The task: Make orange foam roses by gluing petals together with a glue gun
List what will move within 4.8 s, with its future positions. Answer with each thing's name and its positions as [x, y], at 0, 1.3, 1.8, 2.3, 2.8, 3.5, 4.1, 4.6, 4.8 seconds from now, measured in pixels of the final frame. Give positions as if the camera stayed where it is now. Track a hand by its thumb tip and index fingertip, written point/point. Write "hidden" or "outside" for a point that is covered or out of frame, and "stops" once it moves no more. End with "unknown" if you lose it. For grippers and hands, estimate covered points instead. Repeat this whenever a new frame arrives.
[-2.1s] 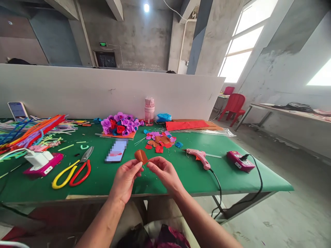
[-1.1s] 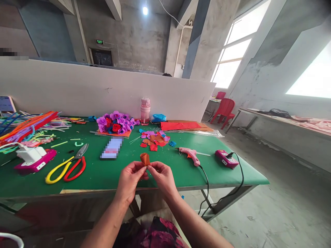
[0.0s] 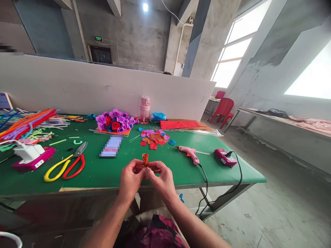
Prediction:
orange foam rosebud on wire stem: [145, 159] [150, 162] [145, 156] [146, 158] [146, 160] [133, 133] [135, 130] [140, 130] [137, 126]
left hand: [150, 168]/[146, 166] [147, 167]/[146, 170] [149, 168]/[145, 171] [150, 168]/[146, 171] [149, 169]/[145, 172] [135, 139]/[134, 143] [137, 134]/[135, 139] [141, 135]/[139, 140] [144, 131]/[141, 135]
right hand: [148, 169]/[146, 168] [153, 165]/[152, 166] [154, 162]/[155, 166] [144, 165]/[147, 166] [148, 168]/[151, 170] [159, 133]/[157, 133] [155, 131]/[154, 132] [155, 133]/[154, 133] [155, 130]/[155, 131]

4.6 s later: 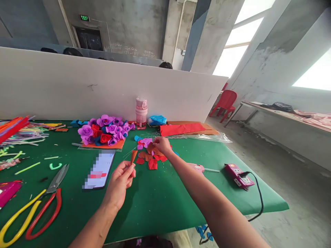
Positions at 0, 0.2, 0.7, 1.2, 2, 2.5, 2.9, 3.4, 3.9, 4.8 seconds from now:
orange foam rosebud on wire stem: [134, 156] [131, 150] [141, 138] [143, 143] [153, 164] hidden hidden hidden hidden hidden
orange foam petal: [151, 147] [151, 145] [150, 144] [149, 155] [154, 182] [152, 183] stops
pink hot glue gun: [198, 168] [198, 168] [198, 168] [198, 168] [198, 172] [189, 174] [174, 182] [168, 183] stops
left hand: [136, 165]/[134, 169] [141, 157]/[137, 160] [150, 146]/[144, 149] [149, 156]/[146, 156] [158, 176]/[155, 178] [151, 176]/[150, 180] [148, 176]/[150, 180] stops
right hand: [155, 144]/[153, 145] [154, 142]/[154, 144] [156, 144]/[157, 142] [148, 158]/[149, 155] [202, 180]/[206, 182] [191, 177]/[188, 183] [174, 191]/[171, 192] [169, 190]/[163, 181] [169, 191]/[162, 183] [171, 190]/[167, 187]

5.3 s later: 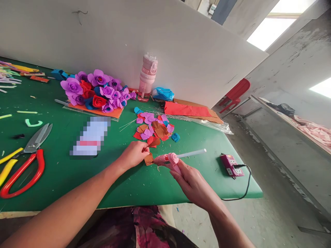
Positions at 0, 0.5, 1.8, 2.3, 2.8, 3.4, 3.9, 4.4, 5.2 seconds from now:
orange foam rosebud on wire stem: hidden hidden [149, 122] [117, 87] [142, 116] [145, 115] [145, 115] [147, 119] [149, 123]
orange foam petal: [148, 159] [149, 159] [150, 151] [129, 111] [143, 132] [153, 123] [155, 122] [153, 122] [152, 123]
pink hot glue gun: [170, 161] [172, 160] [192, 151] stops
left hand: [146, 153]/[147, 157] [146, 153]/[146, 157] [155, 143]/[149, 143] [133, 105]/[126, 107] [145, 127]/[141, 128] [146, 126]/[142, 128] [148, 127]/[146, 129] [150, 132]/[147, 132] [151, 133]/[148, 134]
right hand: [173, 171]/[167, 162] [175, 170]/[169, 165] [196, 147]/[196, 152] [140, 176]/[135, 175] [144, 128]/[144, 135] [158, 121]/[155, 128] [159, 120]/[153, 128] [157, 119]/[148, 125] [155, 120]/[147, 126]

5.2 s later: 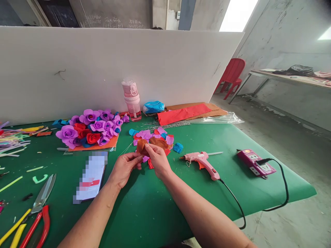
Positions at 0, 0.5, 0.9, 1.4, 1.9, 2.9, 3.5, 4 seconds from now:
orange foam rosebud on wire stem: [141, 147] [139, 147] [138, 147] [138, 146] [138, 145] [141, 143] [135, 147] [132, 147]
orange foam petal: [143, 147] [141, 147] [139, 147] [139, 146] [139, 145] [143, 142] [136, 147] [135, 147]
left hand: [145, 158]/[144, 158] [143, 156]/[143, 156] [142, 155]/[142, 155] [143, 156]/[143, 156] [142, 155]/[142, 155] [139, 154]/[140, 153] stops
right hand: [145, 144]/[139, 152] [144, 146]/[140, 149] [138, 154]/[136, 147] [142, 146]/[138, 150] [141, 147]/[138, 150] [140, 150]/[141, 146] [134, 155]/[136, 149] [135, 155]/[139, 150]

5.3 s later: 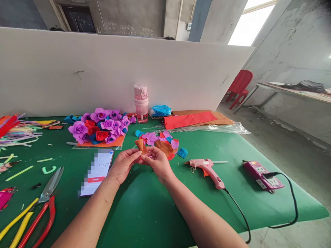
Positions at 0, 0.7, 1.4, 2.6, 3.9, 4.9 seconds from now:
left hand: [143, 153]/[144, 153] [145, 155]/[146, 154] [148, 157]/[144, 157] [148, 157]/[143, 157] [147, 158]/[145, 158] [149, 156]/[144, 158]
right hand: [142, 155]/[146, 152] [141, 156]/[146, 150] [147, 152]/[147, 154] [147, 154]/[146, 155] [144, 153]/[142, 155] [148, 155]/[147, 157]

